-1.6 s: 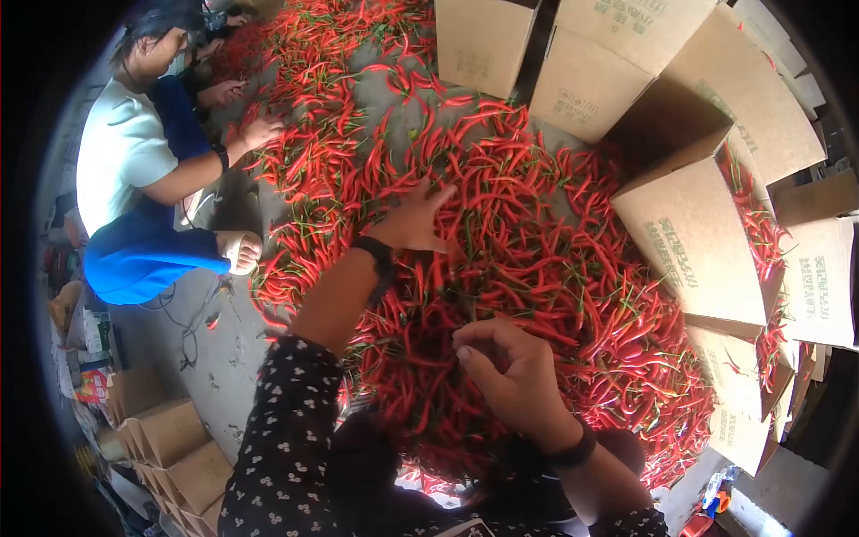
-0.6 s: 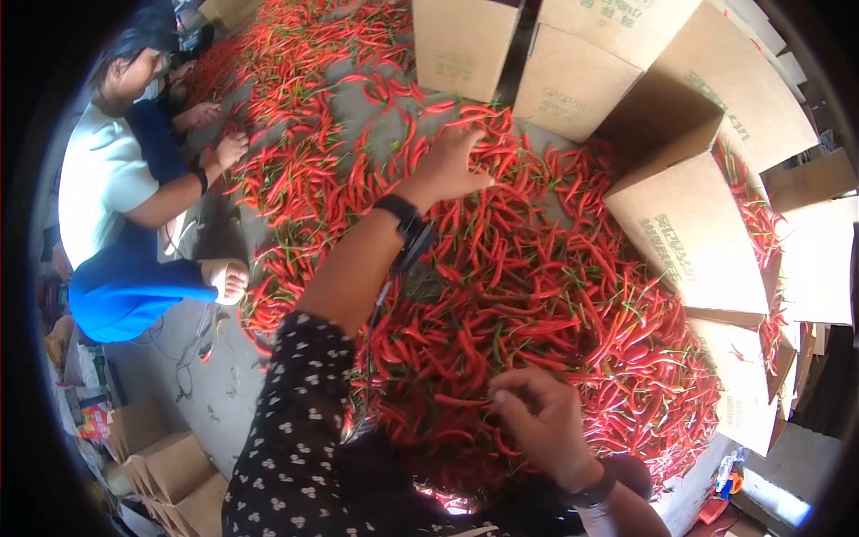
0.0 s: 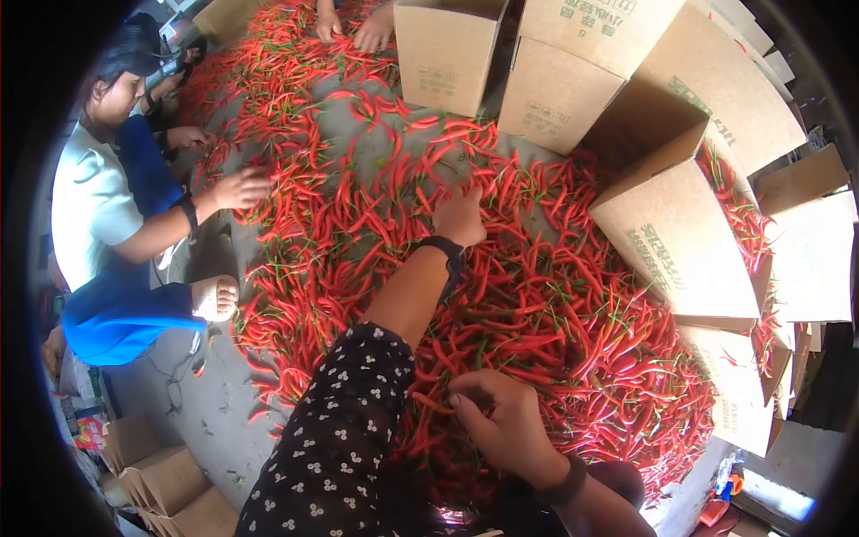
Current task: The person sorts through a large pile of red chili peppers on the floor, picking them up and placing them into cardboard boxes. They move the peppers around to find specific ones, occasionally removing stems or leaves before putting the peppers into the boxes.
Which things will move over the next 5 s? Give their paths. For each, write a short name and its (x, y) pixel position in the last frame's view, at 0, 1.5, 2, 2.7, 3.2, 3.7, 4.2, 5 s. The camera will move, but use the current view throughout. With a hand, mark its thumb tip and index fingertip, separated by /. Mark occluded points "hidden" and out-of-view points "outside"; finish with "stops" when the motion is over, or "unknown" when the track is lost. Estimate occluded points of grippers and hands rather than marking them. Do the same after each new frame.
small bunch of red chili peppers: hidden (503, 400) (485, 413) hidden hidden hidden (459, 408) (453, 397)
left hand: (476, 229)/(480, 194) (466, 423)/(482, 401) (507, 260)/(518, 245) (459, 317)/(472, 325) (442, 346)/(444, 341) (419, 340)/(424, 334) (455, 396)/(449, 393) (358, 356)/(355, 314)
right hand: (458, 400)/(457, 385) (483, 402)/(482, 388) (465, 410)/(464, 401) (489, 389)/(483, 377) (484, 398)/(493, 404) (479, 417)/(489, 411) (455, 422)/(455, 409) (450, 411)/(450, 403)

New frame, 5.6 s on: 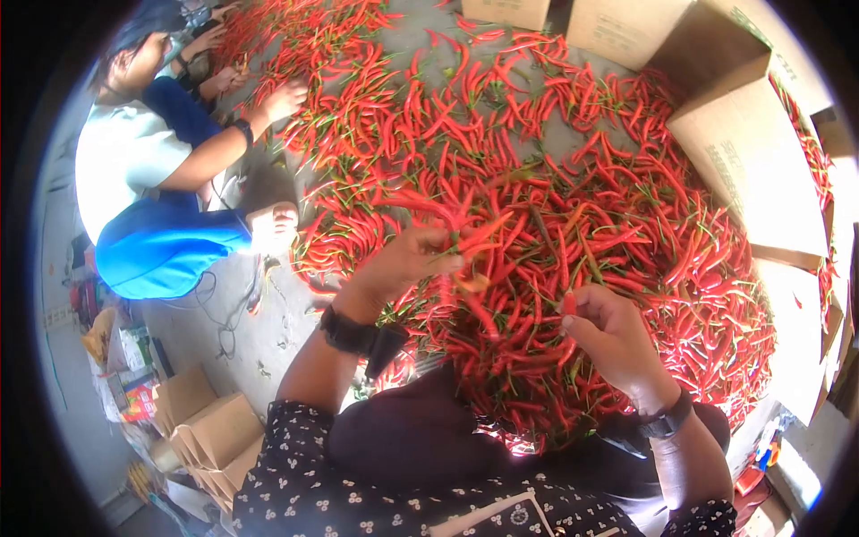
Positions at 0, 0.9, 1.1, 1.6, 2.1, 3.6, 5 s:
small bunch of red chili peppers: (570, 307) (608, 299) (598, 297) (563, 286) (586, 287) (534, 294) (535, 287)
handful of red chili peppers: (456, 235) (546, 244) (544, 249) hidden hidden hidden hidden
left hand: (464, 263)/(468, 251) (554, 293)/(561, 285) (549, 303)/(560, 295) (549, 282)/(557, 290) (549, 296)/(554, 290) (417, 148)/(414, 132) (426, 192)/(428, 182)
right hand: (566, 318)/(564, 311) (625, 260)/(610, 271) (617, 260)/(598, 265) (565, 283)/(559, 281) (595, 257)/(589, 264) (537, 272)/(527, 277) (540, 242)/(535, 257)

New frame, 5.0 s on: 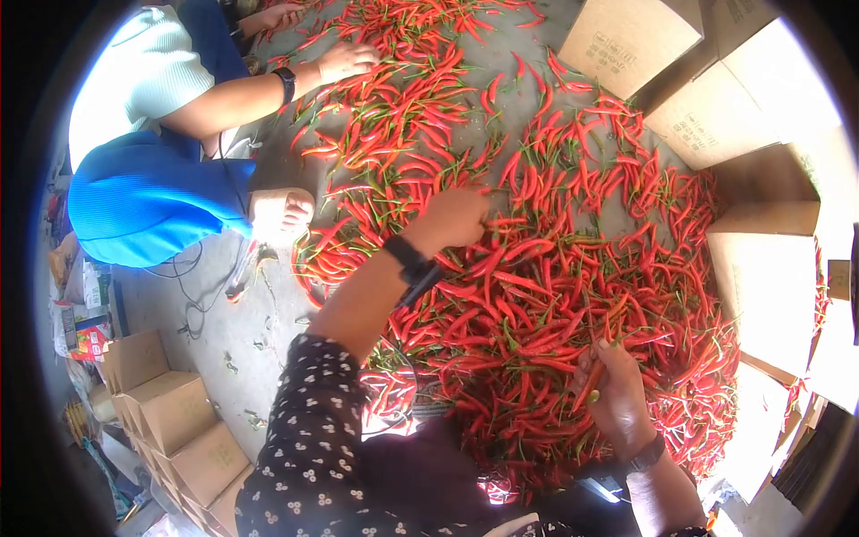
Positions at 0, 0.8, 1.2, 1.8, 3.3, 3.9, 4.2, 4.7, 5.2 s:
small bunch of red chili peppers: (589, 383) (591, 393) (591, 387) (613, 401) (576, 536) (562, 482) (560, 488) (549, 494) (540, 493)
handful of red chili peppers: hidden hidden hidden (485, 266) (633, 394) (580, 441) hidden hidden hidden
left hand: (476, 236)/(479, 225) (452, 129)/(419, 83) (413, 168)/(421, 139) (484, 311)/(493, 245) (631, 442)/(624, 408) (570, 468)/(589, 438) (495, 434)/(509, 404) (452, 385)/(470, 339) (452, 411)/(477, 364)
right hand: (604, 342)/(595, 354) (606, 354)/(601, 364) (604, 346)/(600, 355) (618, 366)/(613, 379) outside (558, 494)/(553, 497) (544, 503)/(542, 503) (535, 489)/(536, 491) (529, 483)/(528, 484)

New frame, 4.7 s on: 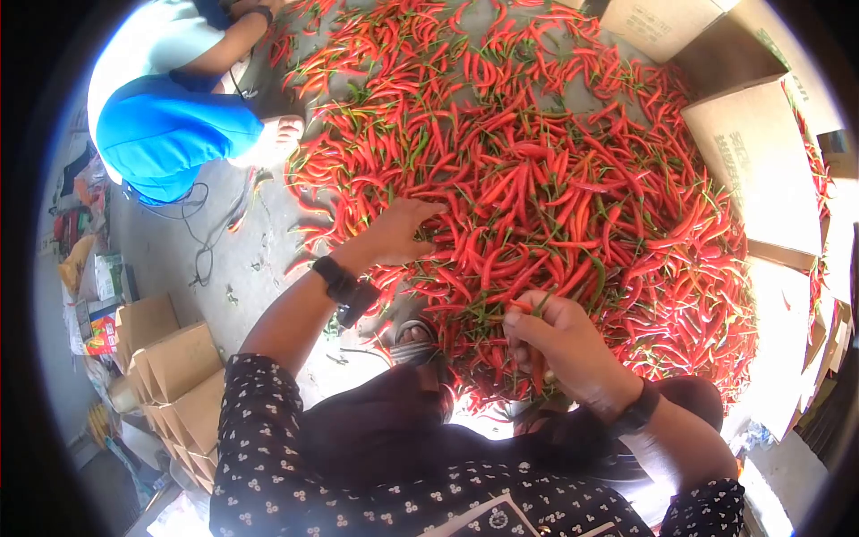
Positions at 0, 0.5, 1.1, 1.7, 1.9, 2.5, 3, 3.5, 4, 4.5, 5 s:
small bunch of red chili peppers: (526, 329) (516, 332) (507, 357) (516, 373) (515, 366) (504, 333) (504, 344) (496, 347) (517, 369) (540, 384) (515, 361)
left hand: (427, 252)/(442, 203) (432, 286)/(450, 226) (452, 320)/(450, 257) (314, 247)/(306, 243) (325, 241)/(317, 242) (392, 281)/(385, 256) (417, 330)/(384, 274) (419, 297)/(420, 270) (385, 150)/(367, 113) (434, 133)/(424, 77) (426, 165)/(428, 133)
right hand: (505, 317)/(510, 326) (499, 315)/(501, 323) (490, 329)/(495, 335) (505, 325)/(507, 337) (501, 321)/(504, 330) (493, 287)/(490, 295) (492, 303)/(493, 311) (484, 316)/(483, 320) (507, 354)/(506, 357) (549, 363)/(546, 364) (518, 332)/(516, 335)

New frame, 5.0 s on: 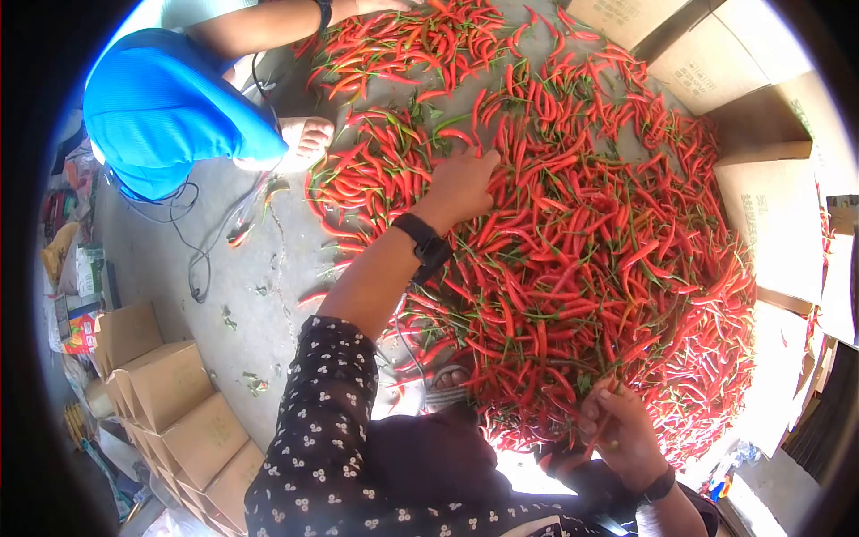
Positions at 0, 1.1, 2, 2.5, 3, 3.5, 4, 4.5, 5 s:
small bunch of red chili peppers: (601, 419) (579, 445) (570, 435) (570, 429) (570, 423) (571, 426) (569, 428) (595, 411) (597, 399)
handful of red chili peppers: hidden (454, 215) (620, 291) hidden hidden hidden hidden hidden hidden
left hand: (486, 200)/(491, 165) (447, 274)/(485, 210) (591, 300)/(607, 248) (393, 224)/(374, 175) (435, 269)/(416, 212) (415, 262)/(414, 229) (500, 214)/(504, 188) (465, 107)/(459, 83) (518, 205)/(524, 204)
right hand: (605, 392)/(601, 395) (580, 407)/(579, 412) (563, 413)/(560, 417) unknown

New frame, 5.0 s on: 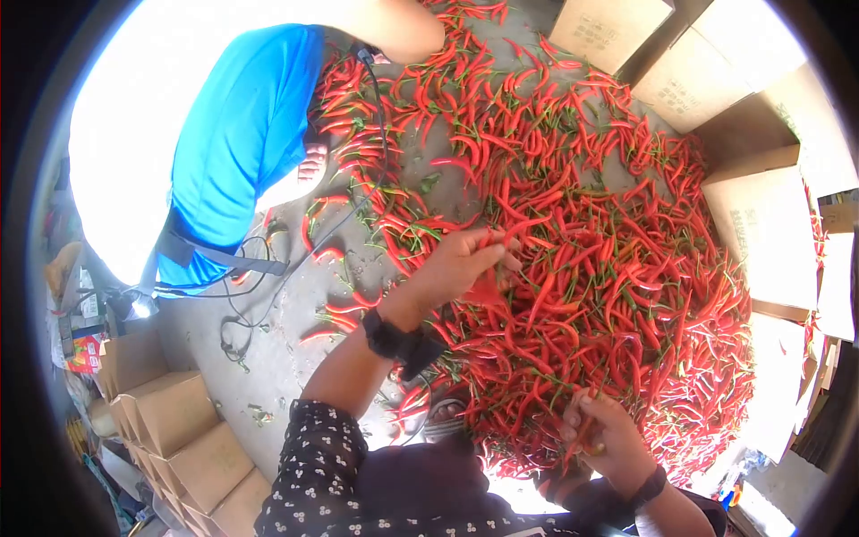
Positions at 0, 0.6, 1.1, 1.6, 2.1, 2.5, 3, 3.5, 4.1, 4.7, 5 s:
small bunch of red chili peppers: (581, 430) (586, 402) (597, 416) (582, 412) (581, 412) (586, 414) (582, 414) (570, 419) (577, 415) stops
red chili pepper: hidden hidden hidden hidden hidden hidden hidden hidden (467, 322) (472, 318) (552, 417)
left hand: (501, 249)/(507, 247) (562, 408)/(553, 405) (431, 264)/(423, 214) (451, 323)/(456, 262) (478, 332)/(502, 270) (506, 318)/(512, 278) (502, 290)/(497, 295) (532, 328)/(531, 311) (468, 331)/(480, 289) (470, 328)/(475, 316) (534, 416)/(546, 401)
right hand: (585, 397)/(581, 403) (592, 388)/(589, 387) (610, 393)/(603, 400) (595, 389)/(593, 396) (591, 395)/(589, 403) (596, 399)/(591, 399) (590, 406)/(581, 404) (565, 414)/(561, 410) (578, 404)/(570, 407) (572, 408)/(566, 404) (575, 400)/(569, 402)

